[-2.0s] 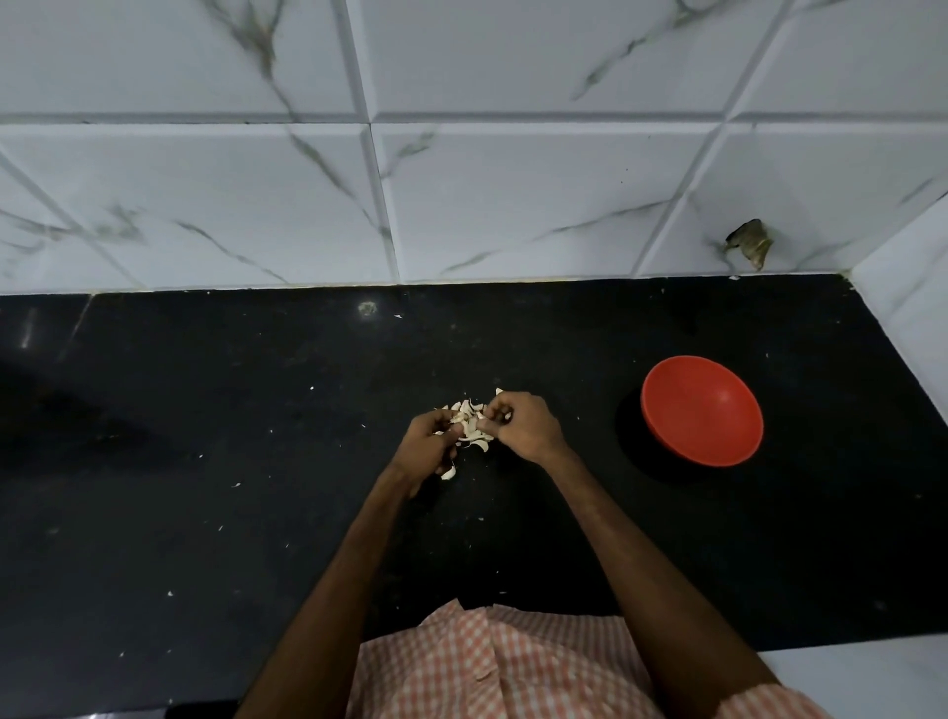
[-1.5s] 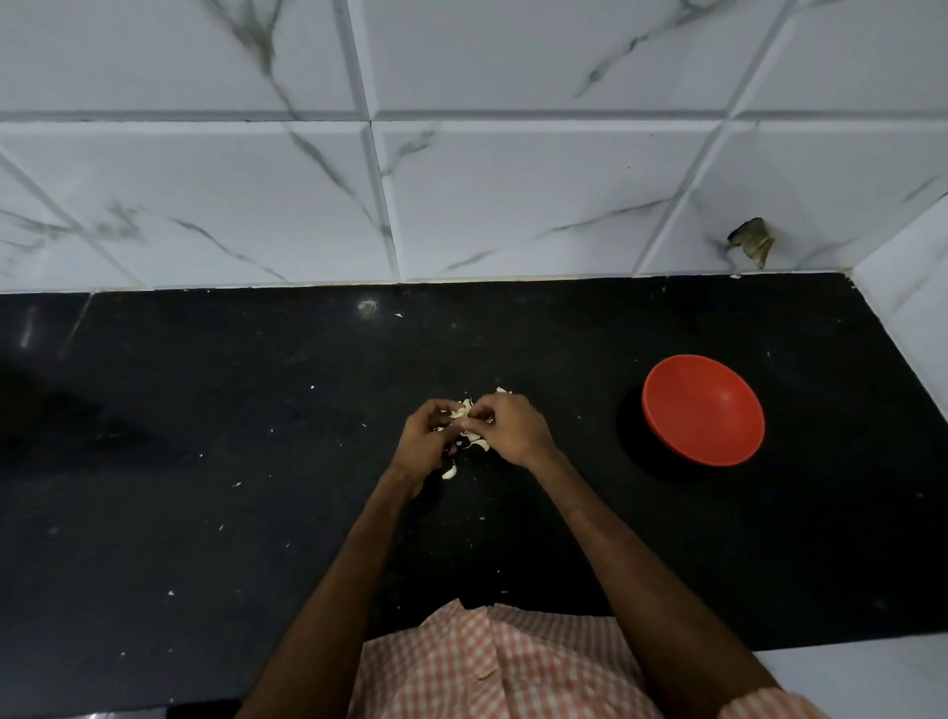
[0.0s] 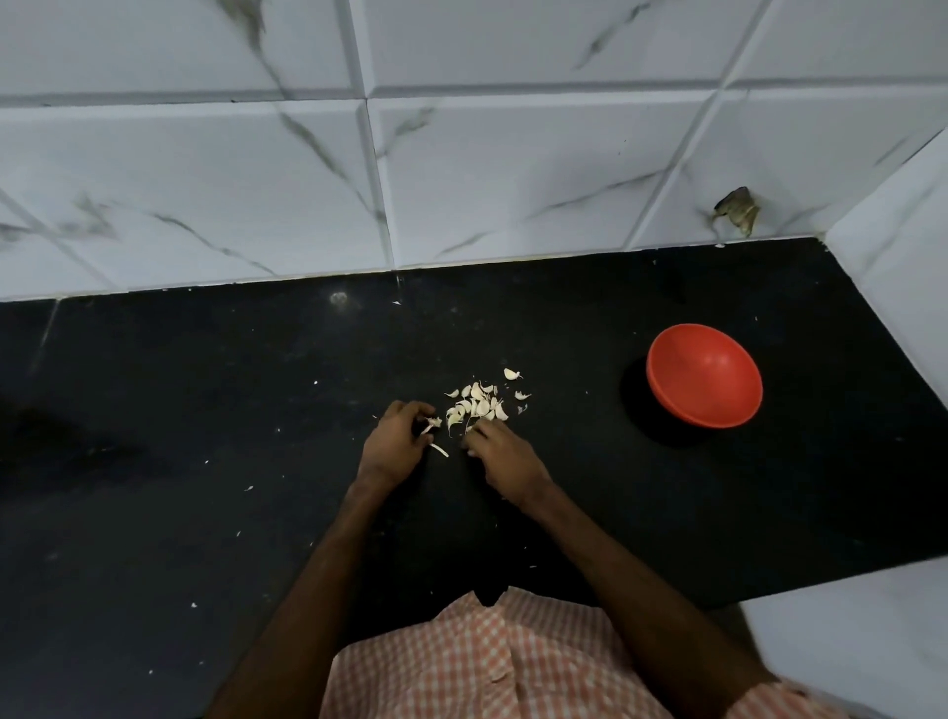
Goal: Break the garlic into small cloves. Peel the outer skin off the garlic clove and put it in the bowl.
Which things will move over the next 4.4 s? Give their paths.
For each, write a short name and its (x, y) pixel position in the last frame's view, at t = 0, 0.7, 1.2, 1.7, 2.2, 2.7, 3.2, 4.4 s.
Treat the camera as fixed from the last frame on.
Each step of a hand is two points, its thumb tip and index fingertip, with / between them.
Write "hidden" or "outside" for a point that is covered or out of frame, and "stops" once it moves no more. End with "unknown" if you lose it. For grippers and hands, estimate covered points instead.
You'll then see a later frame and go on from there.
red plastic bowl: (704, 375) (704, 375) (704, 375) (704, 375) (705, 375) (615, 371) stops
garlic clove: hidden (510, 377) (497, 385) (483, 388) (474, 380) (485, 396) (486, 395) (487, 382)
left hand: (429, 437)/(432, 411) (482, 391)/(480, 373) (493, 386)/(499, 381) (477, 393)/(479, 388) (475, 382)/(476, 378) (493, 404)/(481, 398) (486, 402)/(483, 393) (488, 386)/(490, 379)
right hand: (474, 450)/(464, 442) (511, 383)/(510, 370) (497, 395)/(503, 393) (494, 394)/(495, 391) (625, 400)/(655, 364) (561, 404)/(564, 371) (494, 395)/(490, 395) (497, 380)/(495, 381)

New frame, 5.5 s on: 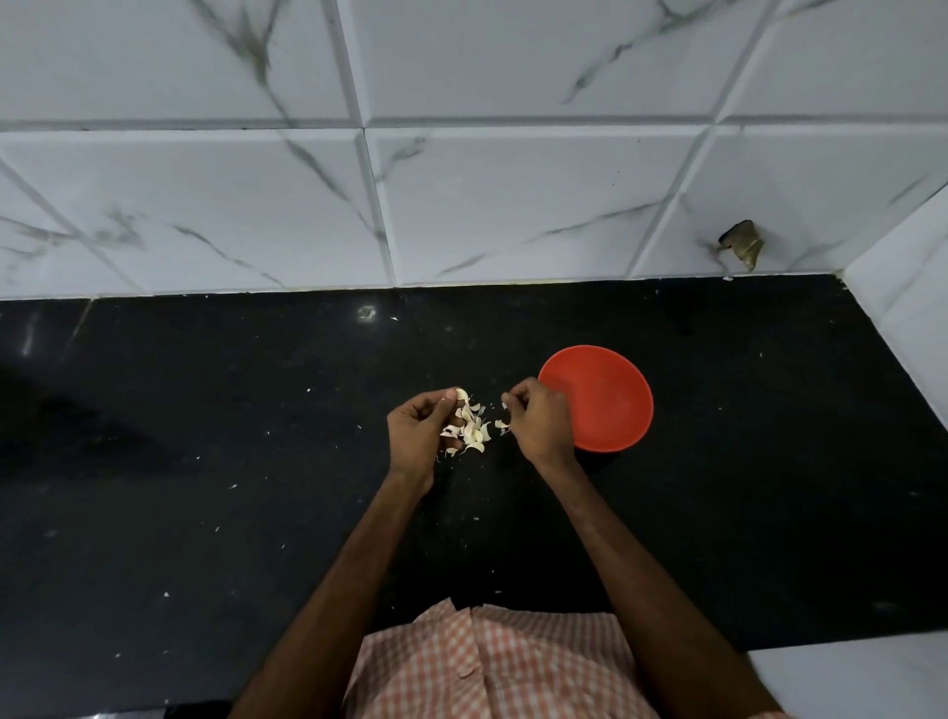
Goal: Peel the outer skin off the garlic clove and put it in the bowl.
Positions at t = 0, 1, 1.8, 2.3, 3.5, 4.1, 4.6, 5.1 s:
left hand: (452, 397)/(458, 397) (459, 401)/(462, 405) (460, 402)/(462, 408) (457, 402)/(459, 409) (463, 404)/(465, 419) (453, 434)/(470, 435) (466, 415)/(464, 408) (464, 414)/(466, 409)
right hand: (508, 397)/(511, 394) (477, 406)/(476, 400) (477, 409)/(468, 404) (465, 403)/(460, 401) (479, 405)/(472, 399) (482, 406)/(480, 399) (472, 415)/(475, 408) (474, 410)/(474, 412)

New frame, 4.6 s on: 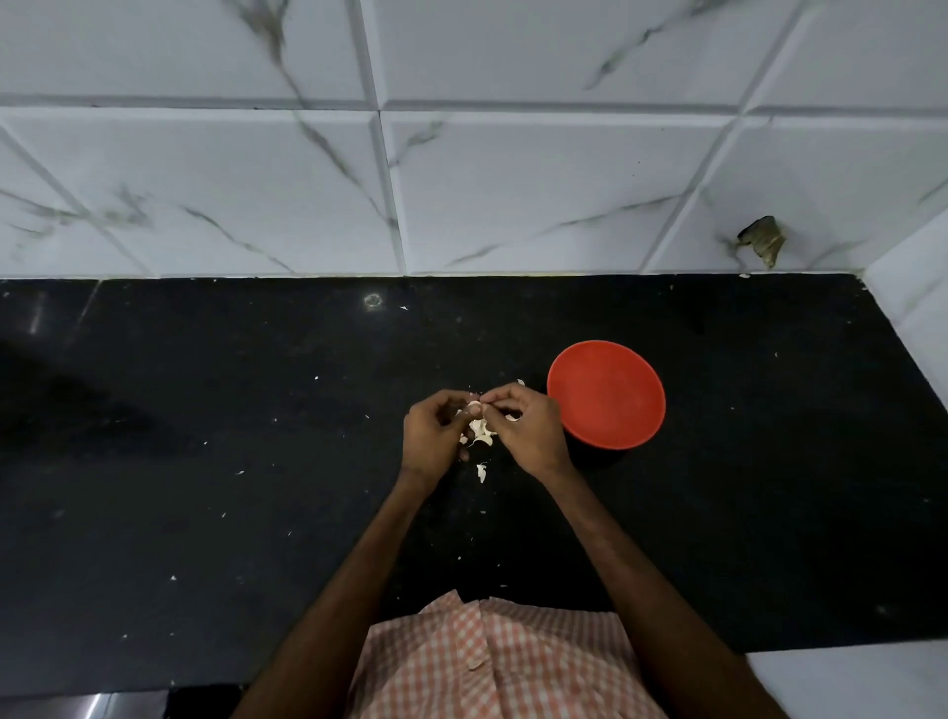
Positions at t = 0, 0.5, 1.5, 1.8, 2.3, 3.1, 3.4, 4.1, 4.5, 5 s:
garlic clove: (477, 405) (478, 403) (479, 398) (474, 400) (461, 390) (470, 389) (477, 398) (448, 374) (453, 376) (536, 395)
left hand: (476, 408)/(474, 401) (474, 407)/(477, 402) (469, 402)/(475, 395) (468, 402)/(472, 404) (458, 393)/(465, 392) (469, 397)/(467, 393) (475, 404)/(475, 400) (448, 378)/(462, 382) (453, 382)/(461, 383) (526, 401)/(524, 391)
right hand: (482, 409)/(485, 401) (484, 403)/(484, 405) (482, 407)/(489, 406) (482, 405)/(484, 409) (506, 393)/(506, 403) (489, 385)/(492, 378) (486, 395)/(484, 395) (477, 393)/(475, 400) (504, 411)/(506, 392) (571, 377)/(518, 369)

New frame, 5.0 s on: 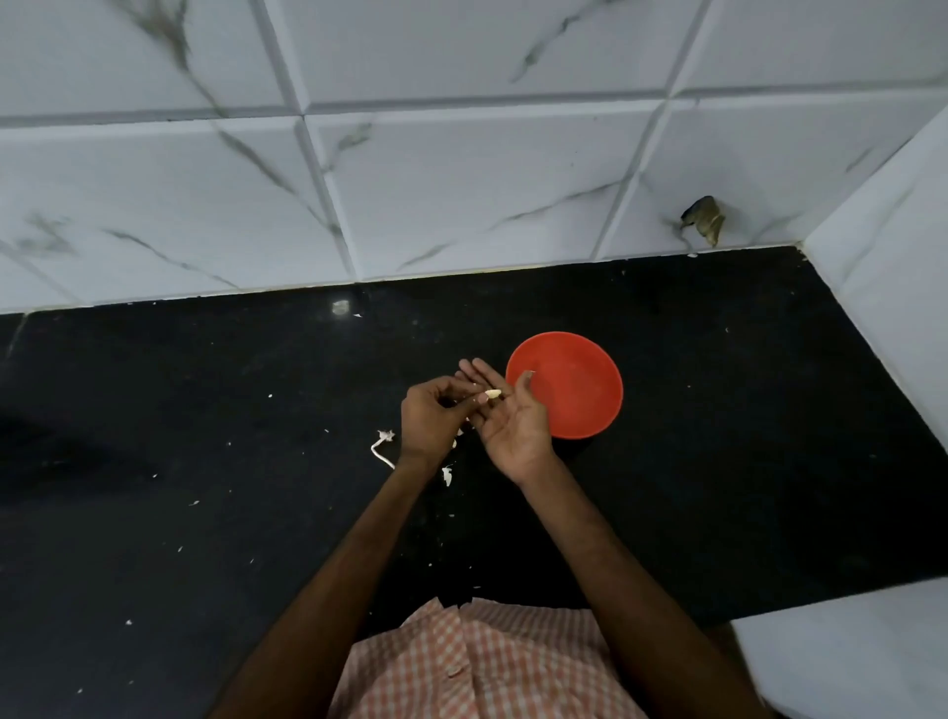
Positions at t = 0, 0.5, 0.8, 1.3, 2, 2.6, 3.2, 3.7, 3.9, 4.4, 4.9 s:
garlic clove: (493, 393) (563, 396) (544, 402) stops
left hand: (484, 401)/(480, 390) (453, 382)/(464, 366) (473, 384)/(485, 369) (444, 392)/(453, 385) (445, 418)/(446, 409) (440, 410)/(441, 409) (438, 413)/(445, 411) (432, 413)/(442, 419) (430, 410)/(440, 419) (428, 403)/(440, 399) (429, 412)/(438, 406)
right hand: (526, 372)/(473, 368) (584, 356)/(552, 363) (554, 360)/(537, 360) (485, 429)/(471, 407) (454, 414)/(451, 420) (456, 412)/(447, 409) (445, 415)/(453, 426) (444, 412)/(440, 422) (449, 412)/(444, 423) (444, 412)/(445, 421) (439, 411)/(442, 422)

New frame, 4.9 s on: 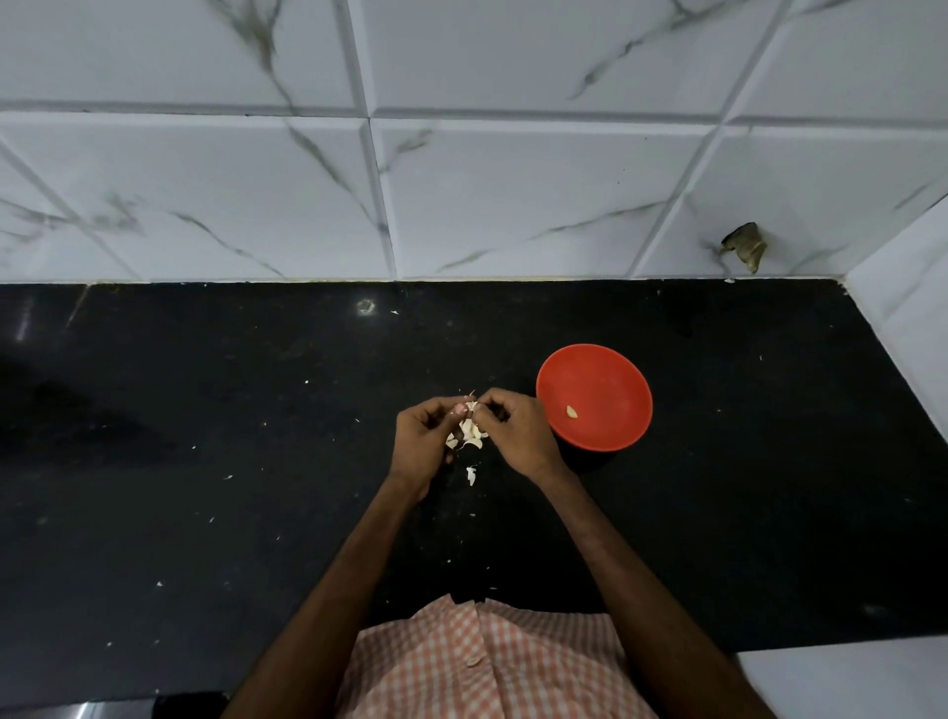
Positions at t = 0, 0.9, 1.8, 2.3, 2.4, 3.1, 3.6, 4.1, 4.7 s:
small garlic clove: (470, 406) (464, 400) (559, 395) (622, 393) (593, 413) stops
left hand: (461, 410)/(470, 405) (466, 411)/(463, 401) (529, 399)/(541, 391) (496, 374)/(504, 368) (457, 397)/(462, 387) (447, 428)/(452, 424) (440, 411)/(443, 409) (451, 402)/(462, 414) (467, 416)/(464, 411)
right hand: (471, 410)/(473, 421) (502, 416)/(495, 420) (577, 384)/(535, 375) (610, 368)/(586, 370) (602, 371)/(578, 371) (486, 416)/(462, 399) (484, 410)/(472, 391) (480, 420)/(473, 407) (476, 414)/(472, 406)

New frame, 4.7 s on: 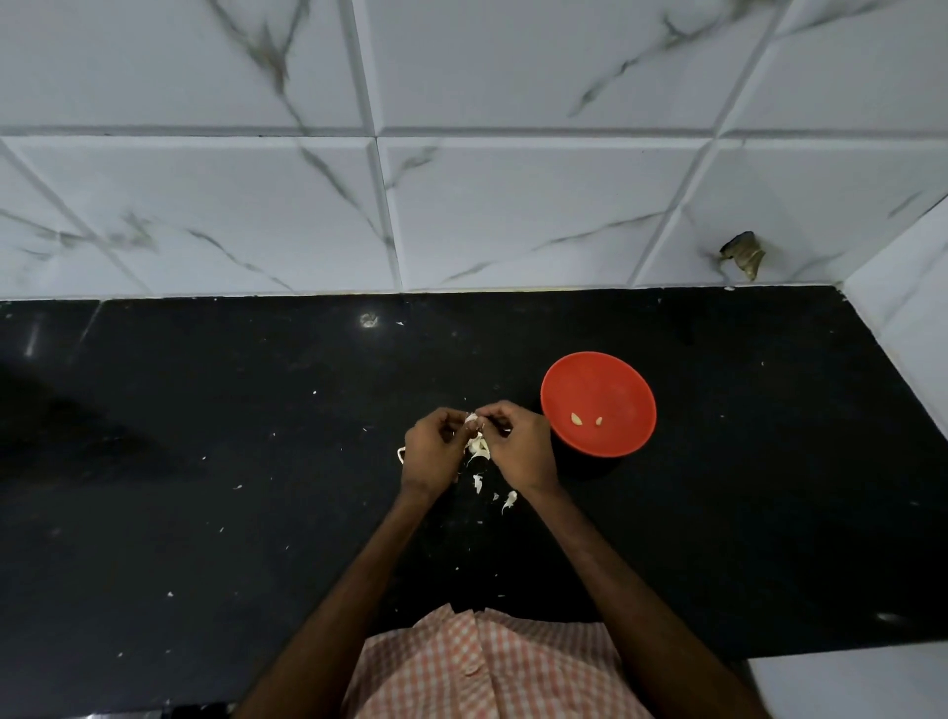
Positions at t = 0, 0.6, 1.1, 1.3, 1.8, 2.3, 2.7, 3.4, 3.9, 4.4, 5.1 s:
garlic clove: (471, 418) (474, 417) (472, 416) (471, 412) (471, 417) (463, 421) (468, 410) (454, 401) (455, 401) (458, 414) (454, 411)
left hand: (473, 423)/(470, 419) (470, 423)/(472, 427) (467, 419)/(466, 423) (466, 417)/(466, 421) (465, 424)/(472, 422) (454, 416)/(468, 422) (464, 414)/(463, 399) (445, 407)/(458, 397) (447, 404)/(462, 401) (453, 416)/(461, 420) (448, 408)/(458, 411)
right hand: (482, 422)/(478, 414) (475, 420)/(482, 421) (481, 421)/(479, 419) (481, 417)/(479, 416) (478, 421)/(478, 420) (465, 424)/(474, 427) (475, 415)/(477, 416) (496, 406)/(497, 420) (477, 400)/(474, 398) (464, 420)/(472, 428) (463, 415)/(465, 428)

